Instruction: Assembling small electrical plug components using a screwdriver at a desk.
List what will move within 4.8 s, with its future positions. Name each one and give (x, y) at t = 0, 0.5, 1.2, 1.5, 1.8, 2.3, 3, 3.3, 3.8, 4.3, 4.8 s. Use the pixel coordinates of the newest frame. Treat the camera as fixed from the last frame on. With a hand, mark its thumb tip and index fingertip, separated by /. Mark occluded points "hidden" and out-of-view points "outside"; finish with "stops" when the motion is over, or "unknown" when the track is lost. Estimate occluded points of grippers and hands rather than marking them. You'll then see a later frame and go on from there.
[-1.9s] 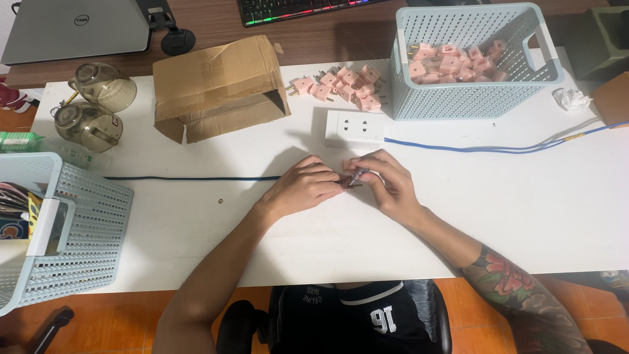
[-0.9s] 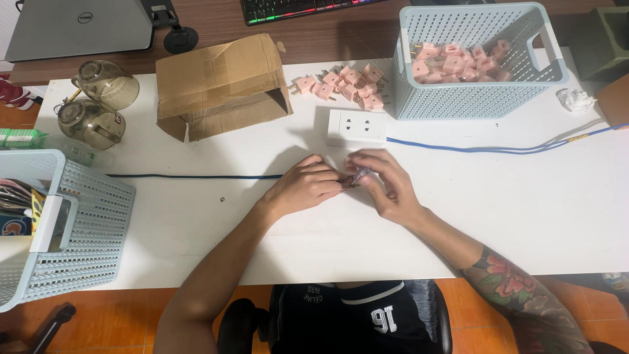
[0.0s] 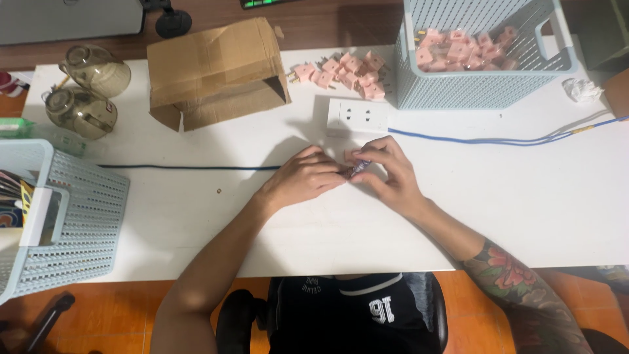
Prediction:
small clear-handled screwdriver: (359, 168) (366, 157) (366, 166) (363, 168) (363, 168) (371, 159) (364, 162) (367, 165) (364, 166) (367, 167) (370, 164)
left hand: (345, 183)/(343, 183) (343, 180)/(341, 181) (339, 173)/(342, 164) (339, 171)/(342, 165) (338, 169)/(339, 166) (340, 180)/(343, 163) (338, 178)/(341, 163) (339, 178)/(342, 163) (332, 166)/(340, 155) (302, 143)/(313, 143) (321, 161)/(323, 149)
right hand: (355, 174)/(356, 151) (375, 156)/(373, 135) (343, 179)/(353, 163) (344, 182)/(352, 164) (344, 181)/(352, 165) (346, 168)/(355, 156) (345, 168)/(351, 160) (348, 167)/(351, 162) (348, 178)/(355, 163) (348, 178)/(355, 162) (353, 177)/(355, 159)

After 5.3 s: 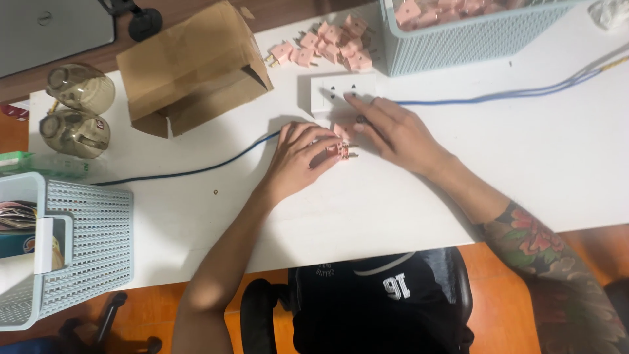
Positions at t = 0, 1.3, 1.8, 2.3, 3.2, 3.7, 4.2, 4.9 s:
small clear-handled screwdriver: (362, 120) (357, 130) (344, 140) stops
right hand: (355, 127)/(349, 104) (356, 130)/(347, 113) (341, 147)/(338, 127) (344, 141)/(336, 126) (339, 148)/(332, 123) (346, 142)/(330, 123) (343, 147)/(328, 127) (342, 144)/(333, 122)

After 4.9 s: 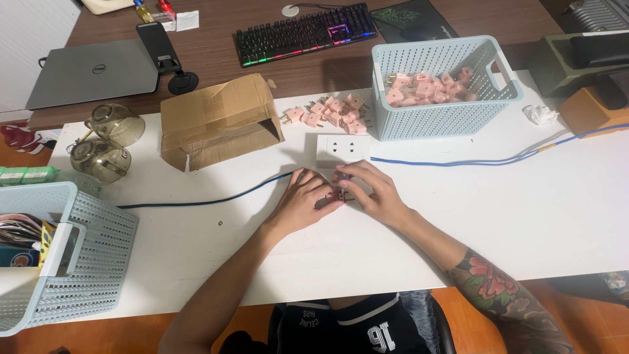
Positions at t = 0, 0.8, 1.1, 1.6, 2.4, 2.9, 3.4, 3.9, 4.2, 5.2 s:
small clear-handled screwdriver: (344, 181) (345, 183) (344, 181) (344, 183) (344, 180) (365, 165) (360, 184) (358, 185) (361, 185) (360, 200)
pink plug cover: (339, 177) (339, 177) (339, 177) (339, 177) (339, 177) (339, 177) (337, 179) (339, 177) (340, 178) (338, 192)
right hand: (343, 184)/(337, 166) (342, 187)/(336, 171) (342, 185)/(337, 167) (340, 187)/(334, 166) (342, 182)/(339, 165) (366, 167)/(361, 151) (341, 188)/(344, 179) (341, 188)/(345, 173) (337, 190)/(344, 175) (341, 204)/(341, 190)

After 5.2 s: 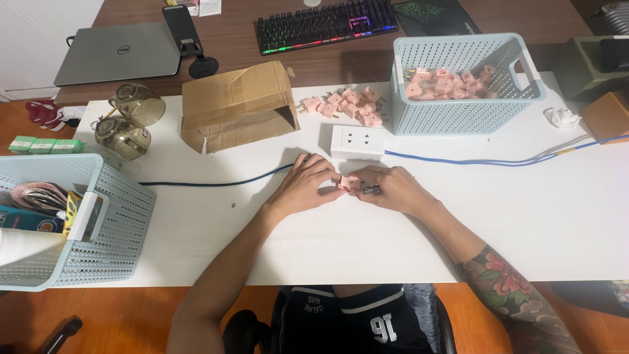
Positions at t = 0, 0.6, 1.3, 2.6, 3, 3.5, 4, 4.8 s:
small clear-handled screwdriver: (371, 190) (373, 182) (372, 182) (370, 184) (370, 184) (369, 186) (369, 186) (367, 170)
pink plug body with prongs: (347, 185) (347, 170) (348, 167) (346, 171) (346, 170) (345, 172) (346, 172) (318, 140)
pink plug cover: (350, 182) (350, 168) (350, 165) (347, 168) (347, 168) (346, 170) (347, 171) (317, 140)
left hand: (342, 194)/(337, 182) (341, 176)/(340, 163) (339, 169)/(339, 158) (343, 177)/(342, 162) (343, 180)/(342, 163) (345, 183)/(343, 164) (345, 182)/(342, 162) (310, 143)/(315, 129)
right hand: (353, 192)/(353, 179) (349, 180)/(349, 161) (350, 177)/(348, 158) (352, 182)/(346, 161) (351, 182)/(346, 160) (351, 184)/(348, 163) (352, 184)/(348, 164) (348, 164)/(346, 153)

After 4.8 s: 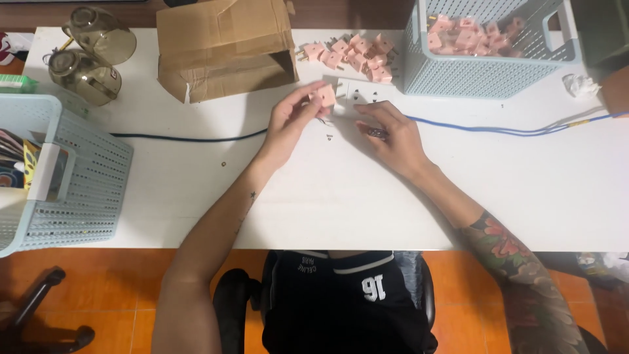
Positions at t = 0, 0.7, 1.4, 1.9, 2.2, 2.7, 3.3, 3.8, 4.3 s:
small clear-handled screwdriver: (377, 133) (358, 146) (346, 155) (346, 152) (347, 151) (352, 146) (371, 124) (382, 128) (353, 140)
pink plug body with prongs: (325, 96) (307, 84) (319, 93) (318, 90) (319, 93) (334, 106) (344, 124) (354, 125) (320, 92)
pink plug cover: (325, 95) (307, 84) (319, 93) (318, 90) (319, 93) (334, 106) (344, 124) (354, 125) (320, 92)
left hand: (317, 99)/(321, 82) (303, 89)/(300, 68) (314, 102)/(313, 80) (315, 99)/(314, 78) (316, 101)/(316, 77) (329, 113)/(330, 91) (347, 130)/(348, 110) (357, 135)/(361, 111) (319, 100)/(319, 79)
right hand: (356, 126)/(355, 112) (343, 141)/(340, 135) (336, 152)/(335, 145) (343, 153)/(337, 143) (337, 148)/(335, 141) (345, 146)/(342, 138) (353, 126)/(358, 113) (352, 124)/(358, 108) (342, 134)/(341, 129)

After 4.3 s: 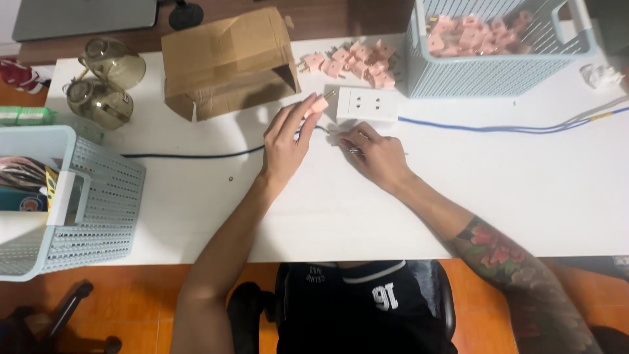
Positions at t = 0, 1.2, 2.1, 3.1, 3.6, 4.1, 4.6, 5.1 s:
small clear-handled screwdriver: (356, 150) (374, 142) (396, 131) (368, 132) (359, 129) (359, 130) (348, 123) (355, 129)
pink plug body with prongs: (317, 106) (348, 125) (307, 96) (315, 102) (318, 104) (321, 105) (320, 107) (330, 112)
pink plug cover: (317, 106) (348, 125) (307, 96) (315, 102) (318, 104) (321, 105) (322, 107) (331, 113)
left hand: (318, 113)/(315, 93) (349, 134)/(355, 128) (303, 108)/(306, 100) (310, 110)/(314, 106) (311, 111)/(316, 107) (314, 114)/(318, 110) (321, 121)/(318, 110) (325, 128)/(323, 118)
right hand: (344, 144)/(343, 139) (360, 134)/(355, 130) (374, 136)/(373, 116) (360, 133)/(361, 122) (356, 133)/(357, 123) (356, 134)/(359, 125) (358, 136)/(365, 126) (352, 140)/(360, 125)

